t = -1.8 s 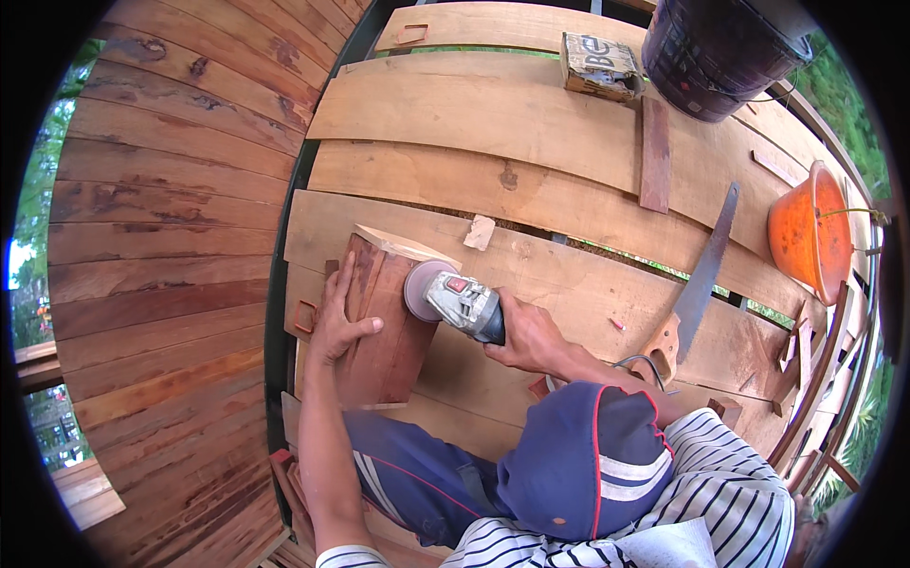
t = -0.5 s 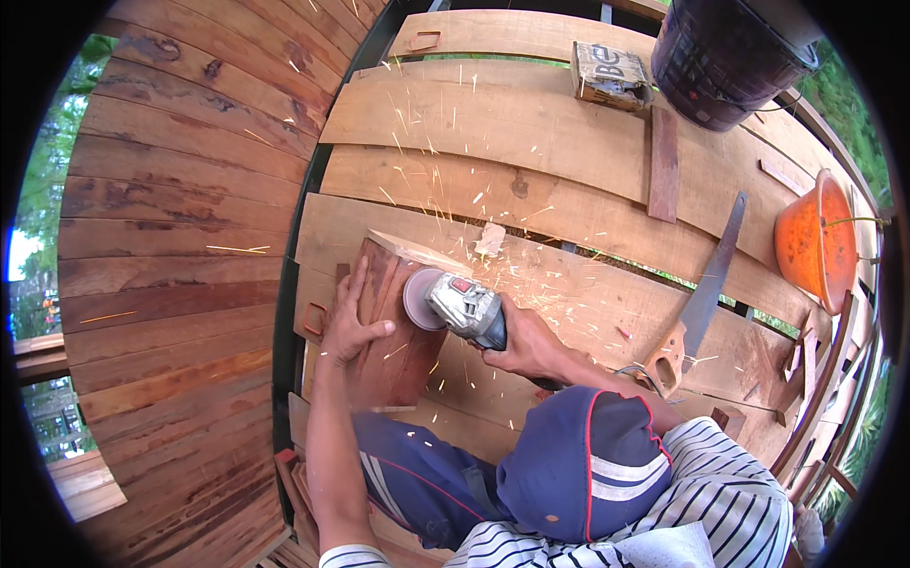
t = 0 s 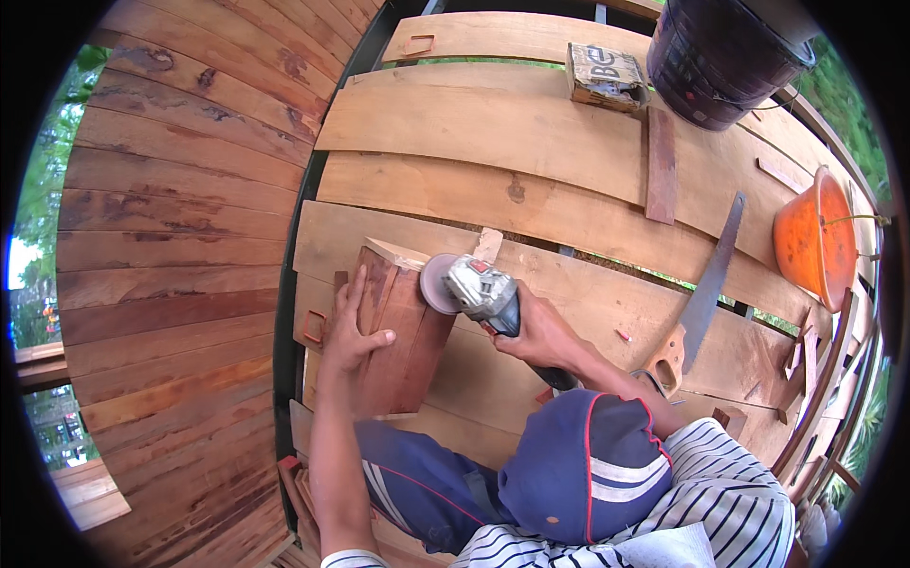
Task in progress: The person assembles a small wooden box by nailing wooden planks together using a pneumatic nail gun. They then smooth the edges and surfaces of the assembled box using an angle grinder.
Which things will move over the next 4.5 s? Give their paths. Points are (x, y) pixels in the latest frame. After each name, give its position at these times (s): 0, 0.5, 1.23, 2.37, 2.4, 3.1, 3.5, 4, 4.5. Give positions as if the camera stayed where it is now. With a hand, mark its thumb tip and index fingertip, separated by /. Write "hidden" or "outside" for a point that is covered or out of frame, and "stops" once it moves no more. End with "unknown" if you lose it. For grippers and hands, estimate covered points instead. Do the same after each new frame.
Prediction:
small wooden box: (397, 329) (384, 343) (399, 324) (407, 332) (406, 331) (406, 329) (404, 330) (401, 331) (396, 331)
angle grinder: (491, 298) (479, 289) (503, 275) (543, 302) (540, 303) (525, 288) (507, 282) (475, 275) (478, 289)
left hand: (392, 341)/(360, 265) (397, 342)/(358, 271) (409, 326)/(368, 258) (395, 347)/(363, 268) (396, 349)/(364, 269) (398, 345)/(366, 267) (395, 345)/(365, 268) (394, 344)/(363, 265) (386, 336)/(355, 266)
right hand: (497, 336)/(507, 292) (494, 328)/(505, 289) (508, 302)/(509, 264) (537, 330)/(541, 295) (536, 334)/(536, 299) (522, 316)/(511, 291) (508, 310)/(501, 281) (489, 312)/(497, 267) (492, 328)/(505, 281)

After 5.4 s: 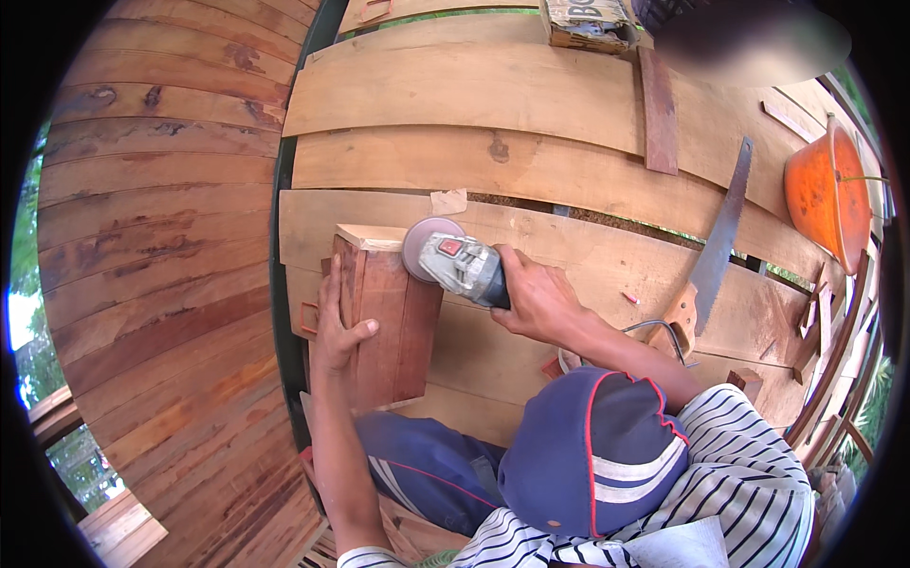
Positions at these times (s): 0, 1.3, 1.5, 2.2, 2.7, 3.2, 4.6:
small wooden box: (387, 318) (381, 316) (382, 317) (386, 315) (384, 316) (399, 316) (408, 319)
angle grinder: (476, 271) (499, 267) (472, 267) (526, 256) (475, 247) (486, 245) (489, 242)
left hand: (377, 327)/(336, 257) (365, 324)/(335, 257) (369, 325)/(336, 258) (374, 328)/(337, 258) (375, 328)/(336, 256) (401, 339)/(355, 261) (456, 335)/(373, 281)
right hand: (494, 308)/(502, 256) (508, 305)/(520, 260) (490, 308)/(500, 258) (527, 283)/(522, 255) (484, 278)/(472, 248) (494, 279)/(478, 243) (498, 277)/(492, 241)

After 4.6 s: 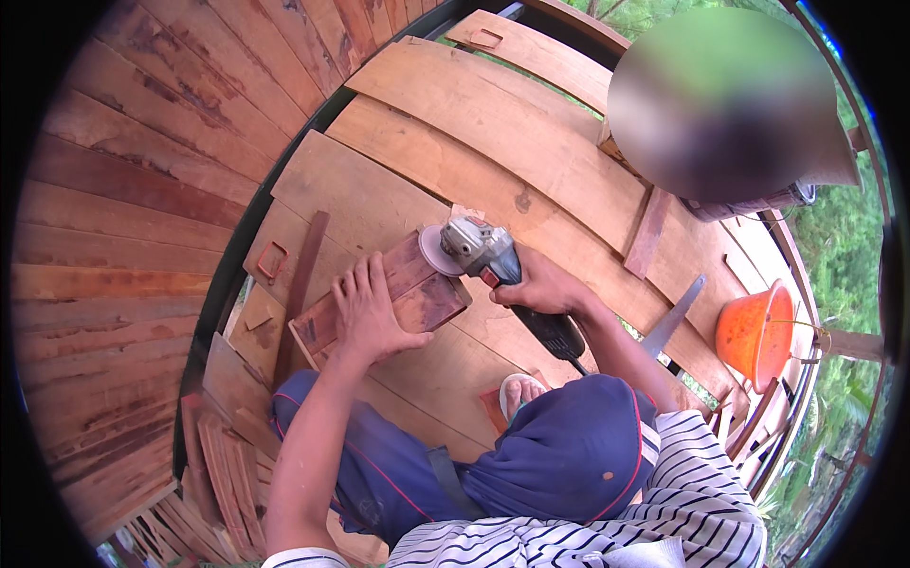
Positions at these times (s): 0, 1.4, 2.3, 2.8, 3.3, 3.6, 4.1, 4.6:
angle grinder: (498, 264) (493, 249) (525, 336) (507, 290) (507, 294) (489, 279) (491, 257) (507, 271)
left hand: (421, 334)/(374, 251) (382, 254)/(371, 256) (367, 256)/(359, 263) (364, 261)/(352, 268) (365, 262)/(354, 271) (372, 256)/(362, 264) (380, 246)/(374, 256) (371, 248)/(365, 256)
right hand: (495, 295)/(497, 266) (496, 281)/(492, 246) (525, 368)/(519, 332) (504, 321)/(498, 295) (529, 330)/(533, 292) (510, 315)/(517, 276) (500, 291)/(511, 252) (508, 306)/(515, 272)

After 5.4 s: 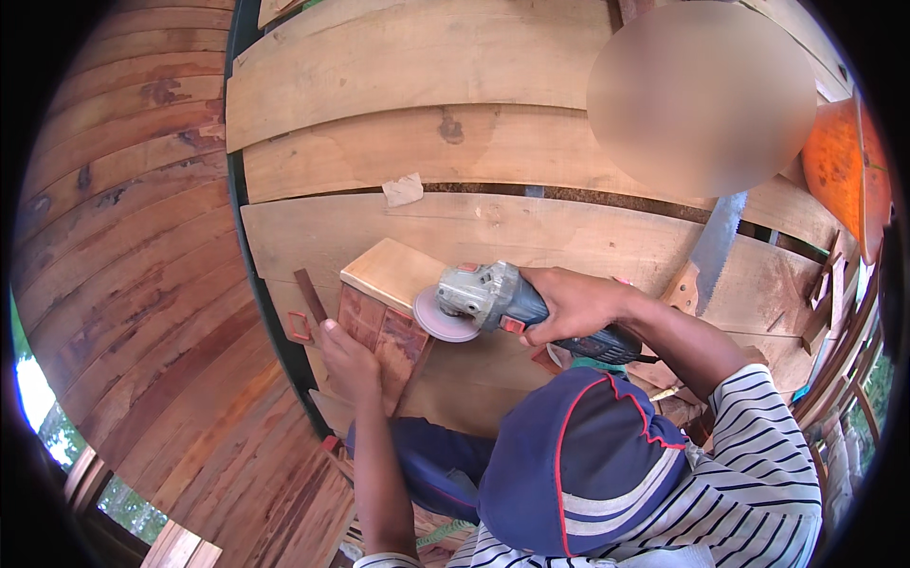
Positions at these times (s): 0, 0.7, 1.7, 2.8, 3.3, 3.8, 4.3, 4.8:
small wooden box: (384, 315) (384, 321) (401, 335) (405, 341) (382, 333) (386, 340) (373, 300) (386, 312)
angle grinder: (512, 301) (492, 292) (504, 259) (474, 251) (545, 251) (569, 284) (578, 272) (500, 264)
left hand: (329, 319)/(332, 318) (326, 316)/(333, 317) (368, 309)/(315, 313) (408, 306)/(326, 299) (325, 296)/(284, 347) (404, 398)/(416, 323) (428, 303)/(321, 253) (357, 277)/(301, 286)
right hand: (531, 339)/(512, 297) (513, 323)/(502, 278) (497, 285)/(497, 256) (458, 283)/(465, 218) (530, 288)/(538, 228) (562, 322)/(563, 268) (566, 306)/(574, 259) (485, 289)/(488, 251)

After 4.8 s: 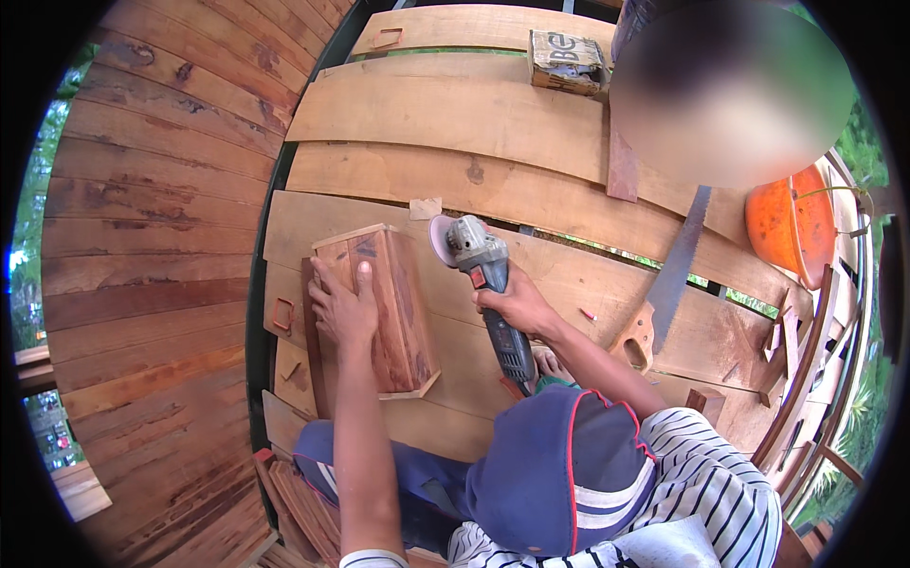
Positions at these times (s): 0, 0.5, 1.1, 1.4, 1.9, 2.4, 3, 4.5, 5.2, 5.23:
angle grinder: (489, 280) (452, 273) (456, 265) (459, 261) (451, 256) (460, 263) (460, 266) (498, 266) (480, 317) (482, 317)
left hand: (365, 267)/(311, 263) (363, 273)/(320, 262) (367, 275)/(319, 262) (365, 274)/(320, 264) (361, 278)/(317, 271) (356, 278)/(316, 272) (354, 280)/(313, 271) (396, 323)/(327, 263) (387, 353)/(333, 273) (387, 351)/(334, 272)
right hand: (474, 295)/(480, 271) (440, 296)/(445, 264) (448, 288)/(459, 249) (452, 285)/(464, 244) (447, 283)/(457, 237) (454, 288)/(463, 251) (451, 292)/(465, 254) (486, 283)/(491, 263) (480, 347)/(484, 314) (480, 347)/(485, 314)

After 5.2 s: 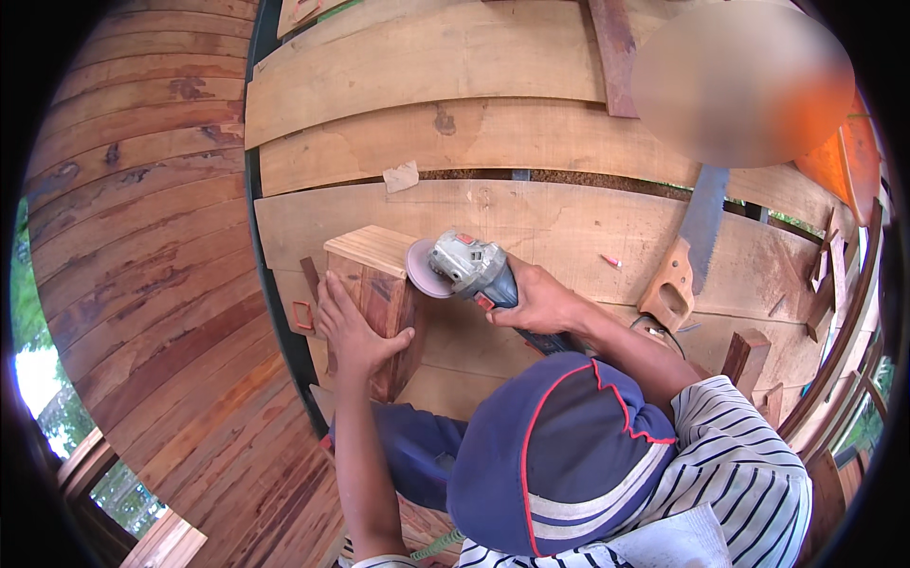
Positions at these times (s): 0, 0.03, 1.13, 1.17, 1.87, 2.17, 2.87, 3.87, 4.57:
angle grinder: (489, 277) (491, 277) (485, 269) (488, 270) (504, 282) (468, 245) (559, 241) (527, 326) (524, 329)
left hand: (404, 331)/(325, 273) (404, 330)/(326, 271) (409, 326)/(328, 269) (408, 327)/(327, 271) (427, 334)/(340, 273) (442, 325)/(340, 265) (398, 355)/(405, 273) (372, 273)/(366, 263) (371, 275)/(365, 267)
right hand: (493, 313)/(494, 271) (493, 313)/(495, 270) (495, 310)/(505, 262) (499, 310)/(509, 262) (533, 320)/(534, 266) (501, 280)/(498, 226) (556, 292)/(547, 230) (556, 361)/(536, 306) (555, 359)/(529, 305)

